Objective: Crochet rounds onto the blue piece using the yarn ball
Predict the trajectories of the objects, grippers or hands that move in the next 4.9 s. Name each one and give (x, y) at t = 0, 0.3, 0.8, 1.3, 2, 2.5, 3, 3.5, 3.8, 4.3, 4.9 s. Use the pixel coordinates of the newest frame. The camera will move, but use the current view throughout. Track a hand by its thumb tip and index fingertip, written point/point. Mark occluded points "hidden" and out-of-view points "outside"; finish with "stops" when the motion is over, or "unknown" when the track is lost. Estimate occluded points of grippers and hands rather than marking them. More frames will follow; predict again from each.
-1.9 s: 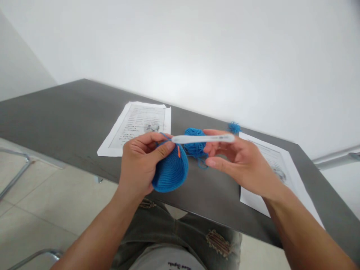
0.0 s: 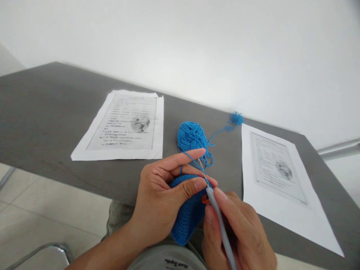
blue crochet piece: (188, 212) (187, 215) (178, 213) (173, 217) (167, 217) (166, 217) (185, 221) (187, 233) (186, 235) (191, 237) (195, 241)
crochet hook with grey handle: (215, 208) (232, 214) (241, 213) (253, 224) (260, 231) (264, 219) (225, 197) (236, 204) (243, 208) (247, 209) (251, 213)
left hand: (214, 175)/(208, 152) (219, 178)/(211, 153) (217, 182)/(207, 150) (215, 186)/(204, 151) (205, 190)/(204, 157) (208, 197)/(203, 159) (205, 189)/(201, 155) (212, 200)/(187, 146) (210, 207)/(186, 147) (206, 191)/(189, 147) (211, 196)/(191, 146)
right hand: (203, 210)/(211, 190) (213, 212)/(224, 198) (228, 209)/(235, 197) (240, 222)/(241, 215) (259, 244)/(240, 223) (250, 219)/(241, 205) (224, 195)/(217, 186) (235, 203)/(229, 190) (242, 205)/(234, 194) (239, 205)/(233, 193) (244, 211)/(239, 199)

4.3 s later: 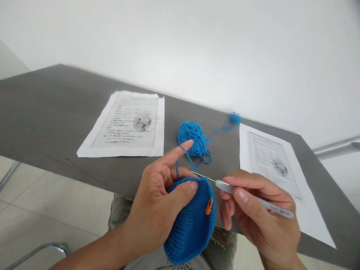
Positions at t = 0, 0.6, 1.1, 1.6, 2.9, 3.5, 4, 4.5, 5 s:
blue crochet piece: (191, 222) (194, 226) (191, 224) (189, 222) (189, 216) (194, 217) (207, 222) (207, 227) (206, 226)
crochet hook with grey handle: (240, 194) (244, 197) (241, 196) (251, 201) (258, 205) (261, 208) (239, 190) (245, 198) (250, 203)
left hand: (204, 180)/(189, 143) (209, 185)/(191, 143) (214, 188)/(192, 144) (208, 187)/(190, 143) (200, 177)/(189, 140) (202, 169)/(184, 137) (212, 175)/(186, 139) (213, 180)/(185, 141) (212, 179)/(187, 140)
right hand: (233, 191)/(228, 180) (237, 196)/(233, 185) (237, 195)/(229, 184) (240, 200)/(235, 191) (242, 200)/(232, 190) (242, 197)/(240, 186) (234, 185)/(232, 178) (239, 195)/(236, 186) (237, 200)/(235, 188)

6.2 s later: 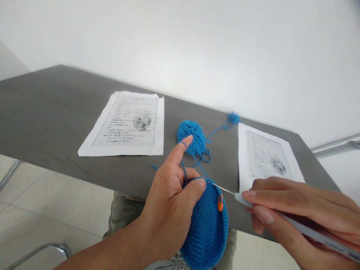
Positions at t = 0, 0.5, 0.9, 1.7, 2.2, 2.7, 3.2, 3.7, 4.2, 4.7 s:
blue crochet piece: (205, 224) (208, 218) (212, 217) (197, 221) (191, 222) (184, 206) (186, 222) (197, 223) (194, 221) (183, 229)
crochet hook with grey handle: (271, 215) (265, 219) (235, 214) (230, 216) (239, 218) (262, 233) (292, 252) (242, 216) (225, 225) (257, 232)
left hand: (207, 177)/(190, 141) (208, 174)/(178, 134) (206, 182)/(185, 138) (224, 174)/(194, 143) (219, 186)/(190, 139) (200, 179)/(184, 132) (205, 195)/(195, 142) (211, 184)/(192, 139) (228, 184)/(189, 136) (228, 200)/(202, 146)
right hand: (253, 198)/(245, 203) (252, 207)/(239, 203) (230, 204)/(217, 201) (224, 216)/(223, 199) (251, 247)/(231, 215) unknown

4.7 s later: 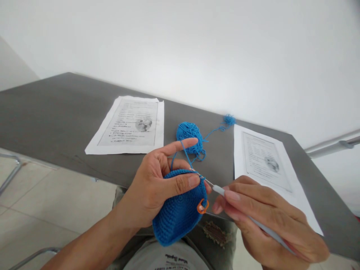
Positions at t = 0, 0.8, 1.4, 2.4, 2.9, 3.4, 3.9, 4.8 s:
blue crochet piece: (179, 208) (175, 208) (173, 210) (193, 224) (192, 223) (193, 220) (198, 215) (195, 212)
crochet hook with grey handle: (239, 205) (254, 219) (265, 207) (237, 191) (254, 198) (264, 204) (264, 211) (224, 203)
left hand: (214, 180)/(197, 142) (213, 182)/(202, 151) (212, 187)/(206, 158) (214, 190)/(194, 145) (212, 185)/(194, 149) (208, 180)/(192, 146) (206, 177)/(189, 142) (217, 178)/(194, 146)
right hand: (226, 203)/(232, 194) (266, 243)/(241, 215) (257, 211)/(248, 197) (237, 194)/(234, 182) (250, 199)/(244, 189) (251, 201)/(247, 189) (246, 200)/(241, 194) (219, 201)/(215, 188)

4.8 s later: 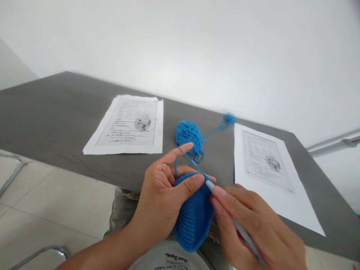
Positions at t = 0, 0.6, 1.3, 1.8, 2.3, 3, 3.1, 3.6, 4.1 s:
blue crochet piece: (193, 214) (184, 217) (182, 210) (182, 208) (187, 203) (177, 214) (178, 212) (185, 205) (175, 213)
crochet hook with grey handle: (224, 205) (231, 210) (242, 223) (247, 193) (222, 193) (234, 212) (239, 211) (213, 205) (238, 209)
left hand: (217, 179)/(193, 145) (215, 177)/(192, 145) (199, 177)/(193, 142) (201, 179)/(193, 141) (199, 170)/(189, 138) (211, 186)/(201, 144) (213, 184)/(199, 142) (206, 171)/(193, 137) (206, 187)/(204, 147)
right hand: (218, 203)/(214, 190) (238, 234)/(223, 205) (255, 244)/(220, 220) (243, 190)/(237, 183) (216, 190)/(214, 183) (224, 203)/(228, 200) (225, 204)/(229, 195) (206, 203)/(208, 190) (224, 203)/(228, 195)

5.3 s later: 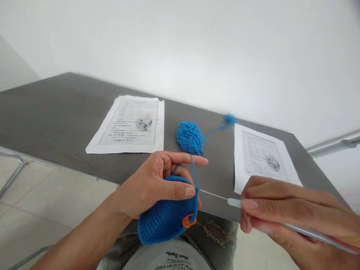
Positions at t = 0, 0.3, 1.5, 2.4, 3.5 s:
blue crochet piece: (168, 212) (170, 209) (187, 223) (191, 223) (199, 225)
crochet hook with grey handle: (261, 214) (246, 191) (238, 190) (245, 196) (265, 211)
left hand: (206, 191)/(210, 164) (209, 185)/(209, 160) (217, 189)/(197, 150) (212, 184)/(195, 151) (213, 183)/(194, 149)
right hand: (251, 216)/(240, 206) (246, 187)/(237, 182) (239, 189)/(233, 181) (244, 195)/(235, 185) (248, 202)/(247, 195)

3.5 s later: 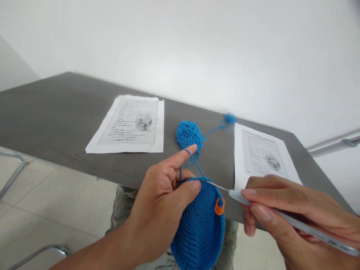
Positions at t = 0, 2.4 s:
blue crochet piece: (199, 224) (177, 205)
left hand: (212, 183)/(194, 148) (200, 177)/(197, 150)

